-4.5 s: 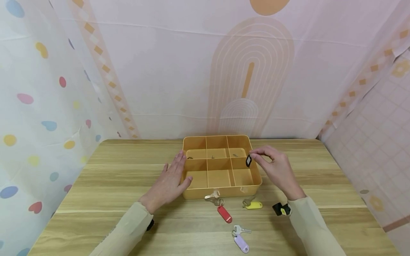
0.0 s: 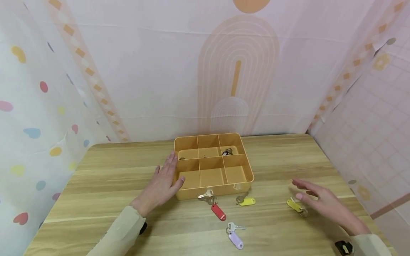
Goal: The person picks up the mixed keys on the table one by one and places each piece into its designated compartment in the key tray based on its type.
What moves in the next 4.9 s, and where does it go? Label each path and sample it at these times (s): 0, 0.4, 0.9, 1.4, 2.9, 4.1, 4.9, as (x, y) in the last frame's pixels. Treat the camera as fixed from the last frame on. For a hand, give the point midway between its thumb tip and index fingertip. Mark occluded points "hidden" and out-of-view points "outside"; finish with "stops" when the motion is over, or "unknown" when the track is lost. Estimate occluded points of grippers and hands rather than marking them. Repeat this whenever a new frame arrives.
key with yellow tag: (296, 206) (296, 206) (296, 207) (296, 207) (303, 207) (276, 194) (252, 179)
right hand: (285, 186) (290, 196) (292, 208) (291, 210) (295, 199) (270, 185) (245, 169)

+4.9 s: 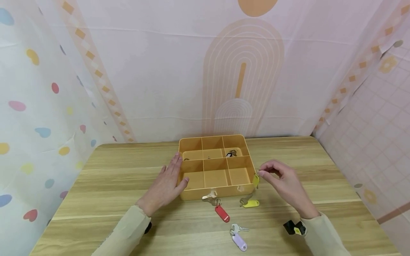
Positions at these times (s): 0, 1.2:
key with yellow tag: (256, 181) (243, 173)
right hand: (249, 170) (233, 164)

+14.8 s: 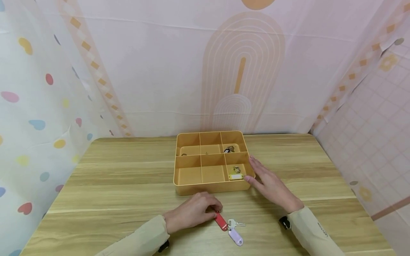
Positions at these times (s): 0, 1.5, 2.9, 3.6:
keys with red tag: (219, 217) (217, 212) (216, 176) (216, 172)
left hand: (211, 212) (207, 206) (207, 171) (209, 164)

